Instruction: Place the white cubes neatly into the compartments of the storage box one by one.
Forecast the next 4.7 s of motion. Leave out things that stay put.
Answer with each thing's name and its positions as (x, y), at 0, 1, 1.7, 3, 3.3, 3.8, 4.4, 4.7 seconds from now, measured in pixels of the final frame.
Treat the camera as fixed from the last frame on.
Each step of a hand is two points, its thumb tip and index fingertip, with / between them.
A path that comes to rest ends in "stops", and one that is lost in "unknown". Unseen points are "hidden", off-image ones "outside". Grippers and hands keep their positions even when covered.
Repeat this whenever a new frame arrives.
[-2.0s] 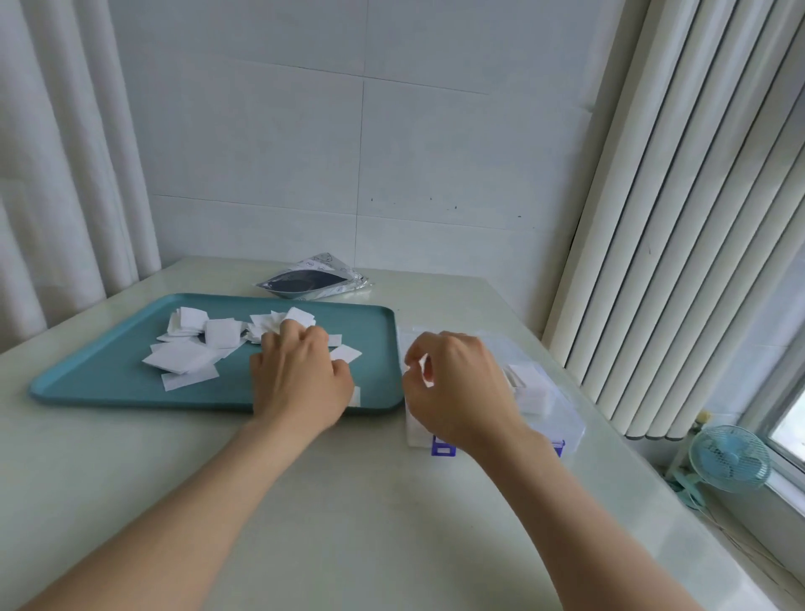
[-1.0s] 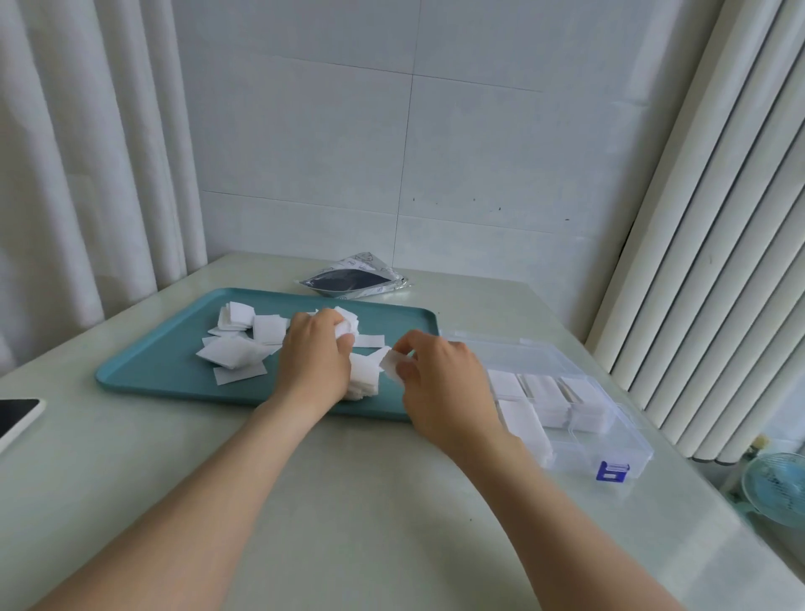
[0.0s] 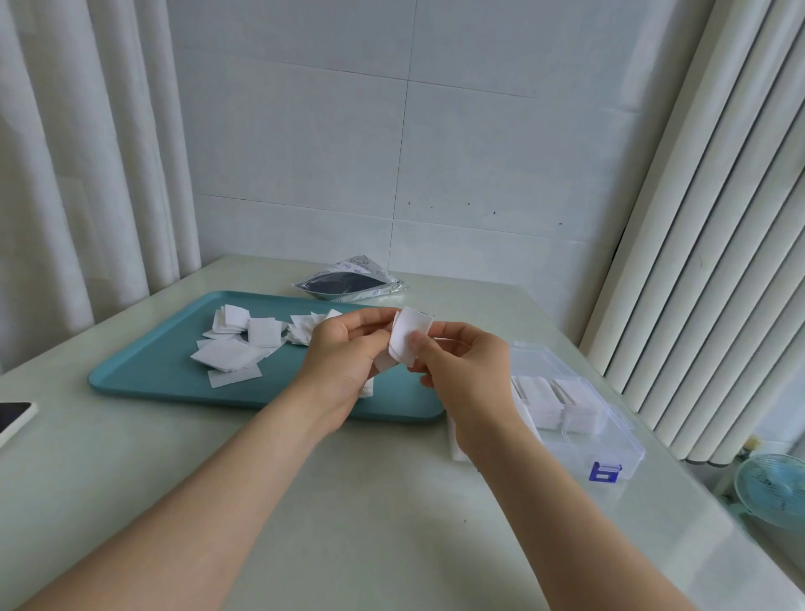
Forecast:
stack of white square pads: (400, 340) (384, 374) (371, 344) (346, 344) (346, 319) (380, 330) (398, 344) (391, 346)
left hand: (395, 341)/(402, 322) (405, 366)/(384, 309) (383, 341)/(405, 351) (350, 353)/(335, 363) (338, 320)/(329, 322) (366, 317)/(375, 329) (397, 326)/(418, 339) (382, 330)/(412, 340)
right hand: (419, 336)/(424, 334) (362, 408)/(378, 343) (384, 379)/(391, 326) (415, 379)/(408, 381) (424, 385)/(398, 365) (410, 337)/(392, 331) (419, 342)/(422, 313) (415, 341)/(420, 320)

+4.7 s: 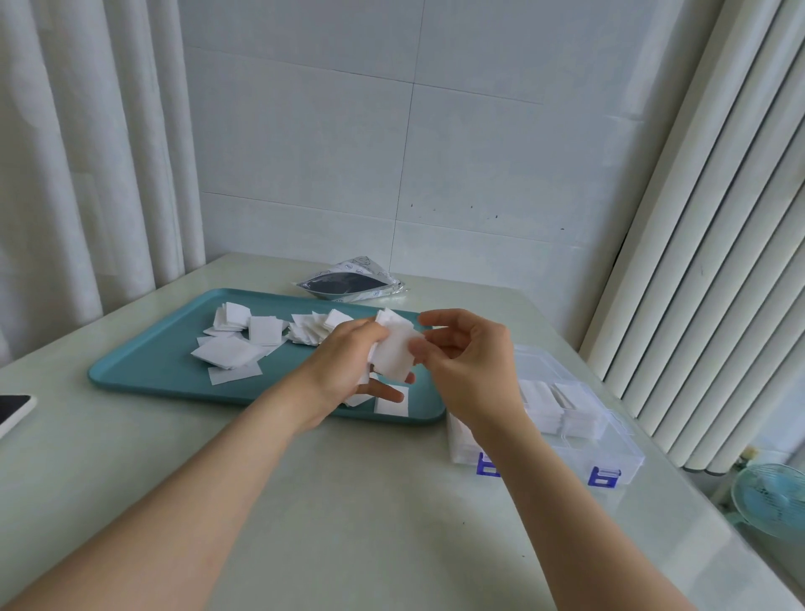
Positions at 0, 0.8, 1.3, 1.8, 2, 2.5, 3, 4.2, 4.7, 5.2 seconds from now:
stack of white square pads: (392, 346) (399, 352) (399, 352) (379, 364) (379, 364) (349, 329) (342, 326) (352, 335) (362, 354) (388, 369)
single white square pad: (392, 402) (392, 402) (392, 402) (392, 402) (392, 402) (392, 402) (388, 403) (383, 395) (407, 356) (406, 357)
left hand: (384, 331)/(414, 342) (414, 363)/(421, 373) (410, 315)/(427, 364) (424, 343)/(428, 356) (410, 368)/(422, 365) (384, 335)/(372, 345) (352, 358)/(359, 343) (372, 344)/(371, 355) (384, 297)/(387, 341) (406, 303)/(440, 348)
right hand: (416, 342)/(422, 322) (384, 383)/(398, 317) (422, 348)/(404, 324) (405, 355)/(396, 323) (369, 403)/(375, 313) (407, 379)/(396, 345) (386, 409)/(385, 391) (394, 396)/(389, 389) (396, 375)/(399, 327) (394, 356)/(387, 338)

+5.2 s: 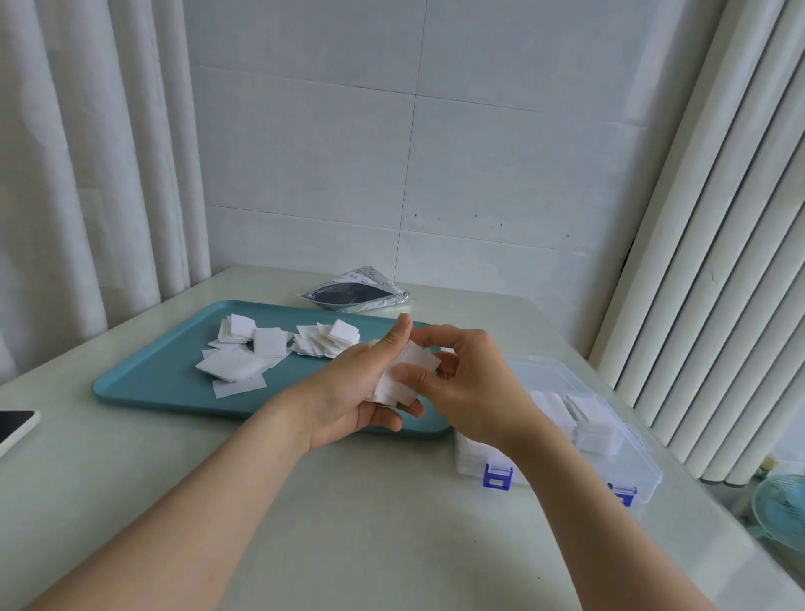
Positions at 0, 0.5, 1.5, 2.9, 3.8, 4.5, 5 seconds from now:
stack of white square pads: (394, 380) (393, 385) (388, 380) (578, 415) (549, 441) (564, 451) (575, 458)
single white square pad: (413, 368) (395, 385) hidden hidden hidden hidden hidden
left hand: (412, 313)/(447, 358) (397, 306)/(444, 385) (430, 370)/(427, 372) (504, 424)/(532, 434) (498, 433)/(555, 426) (422, 382)/(435, 377) (367, 363)/(375, 369)
right hand: (400, 367)/(393, 348) (405, 384)/(411, 328) (378, 422)/(380, 332) (580, 409)/(557, 406) (568, 436)/(594, 445) (500, 390)/(493, 382) (415, 375)/(409, 372)

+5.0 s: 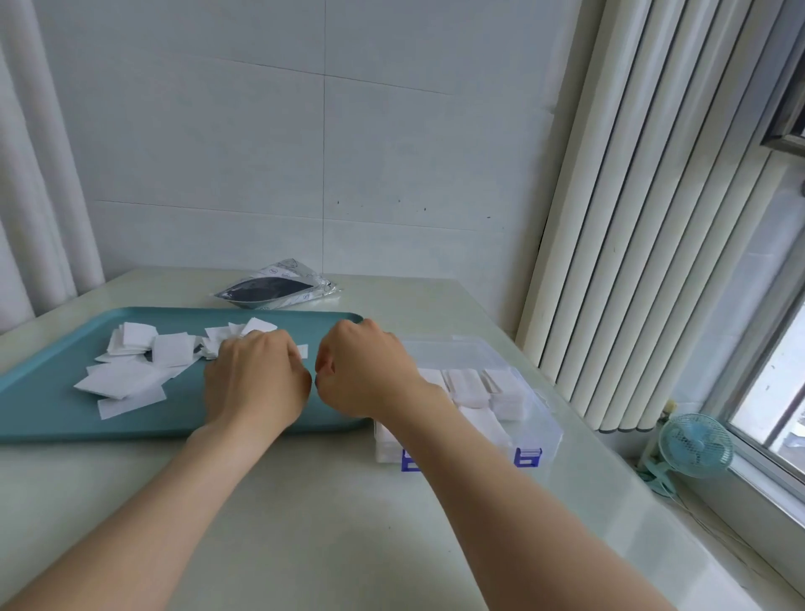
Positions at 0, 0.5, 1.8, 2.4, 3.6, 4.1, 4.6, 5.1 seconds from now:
stack of white square pads: hidden (294, 384) (316, 340) (319, 350) (257, 332) (250, 334) (241, 331) (289, 345)
left hand: (279, 360)/(289, 365) (288, 395)/(280, 400) (296, 351)/(316, 335) (339, 383)/(338, 349) (256, 301)/(283, 342) (244, 314)/(269, 342) (246, 315)/(272, 339) (274, 304)/(336, 331)
right hand: (330, 367)/(324, 365) (331, 394)/(322, 391) (361, 325)/(339, 322) (349, 346)/(325, 321) (341, 361)/(335, 339) (331, 392)/(307, 394) (335, 391)/(310, 395) (327, 351)/(312, 336)

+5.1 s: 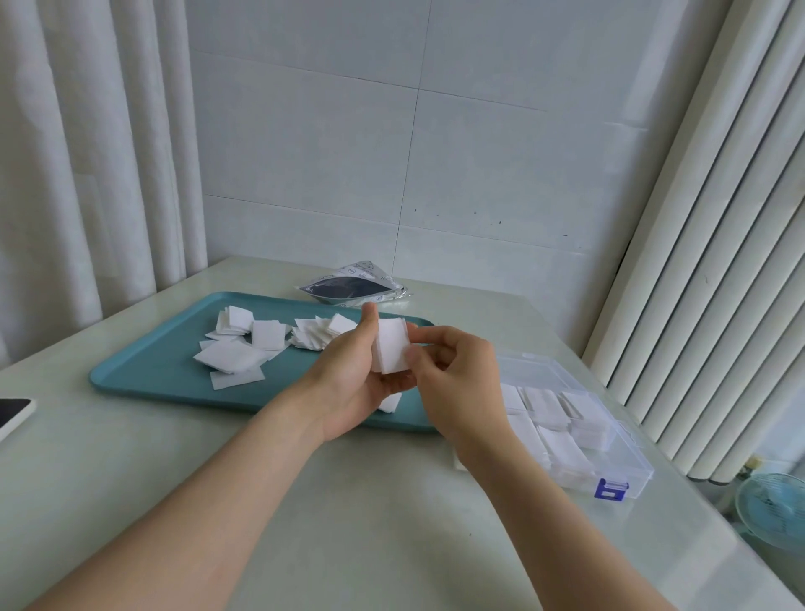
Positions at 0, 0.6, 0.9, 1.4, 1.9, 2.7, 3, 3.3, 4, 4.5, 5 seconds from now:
stack of white square pads: (390, 345) (391, 345) (397, 351) (340, 331) (344, 335) (380, 350) (393, 360) (393, 357) (337, 329) (346, 332) (366, 347)
small stack of white pads: (390, 403) (390, 403) (390, 403) (390, 403) (390, 403) (390, 403) (390, 403) (390, 403) (390, 403) (363, 397) (406, 333)
left hand: (371, 305)/(421, 336) (409, 354)/(414, 368) (422, 348)/(422, 374) (342, 336)/(349, 328) (342, 345)/(362, 328) (398, 338)/(409, 356) (413, 356)/(428, 364) (419, 365)/(417, 367) (340, 320)/(353, 331) (343, 321)/(348, 333) (368, 314)/(395, 324)
right hand: (417, 355)/(405, 339) (380, 397)/(389, 321) (380, 392)/(398, 358) (375, 385)/(385, 382) (409, 389)/(390, 379) (390, 375)/(399, 324) (376, 392)/(388, 337) (373, 393)/(387, 324) (386, 385)/(387, 377) (390, 387)/(396, 389) (422, 342)/(413, 317)

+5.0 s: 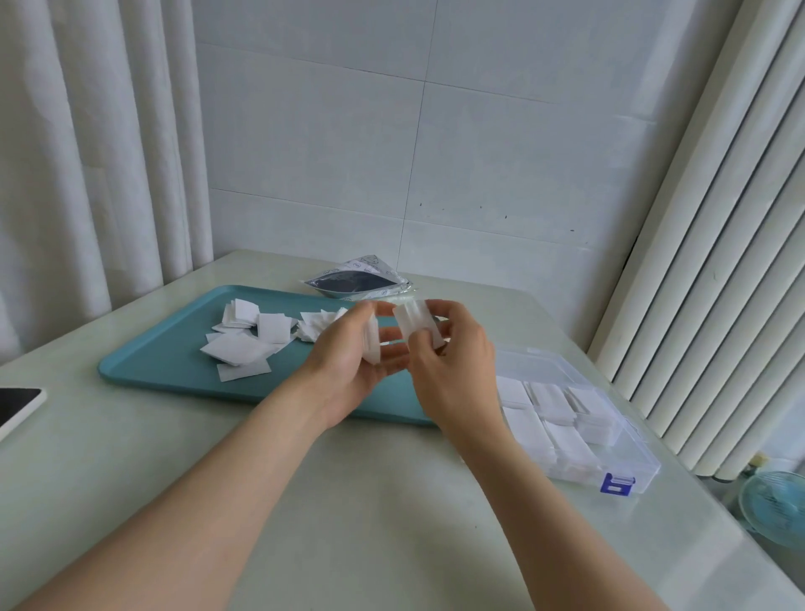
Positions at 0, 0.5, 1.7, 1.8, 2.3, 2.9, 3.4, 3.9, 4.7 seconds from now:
stack of white square pads: (372, 340) (404, 336) (397, 356) (397, 360) (423, 361) (580, 400) (576, 432) (566, 440) hidden
left hand: (375, 307)/(402, 317) (393, 307)/(420, 320) (413, 337)/(431, 328) (412, 358)/(429, 342) (415, 385)/(435, 335) (496, 404)/(526, 416) (506, 420)/(544, 428) (502, 421)/(543, 425) (349, 323)/(352, 318)
right hand: (429, 335)/(420, 310) (411, 327)/(399, 328) (383, 373)/(412, 324) (385, 386)/(408, 318) (437, 369)/(410, 342) (591, 379)/(557, 370) (578, 421)/(569, 405) (583, 426)/(607, 438) (423, 362)/(412, 352)

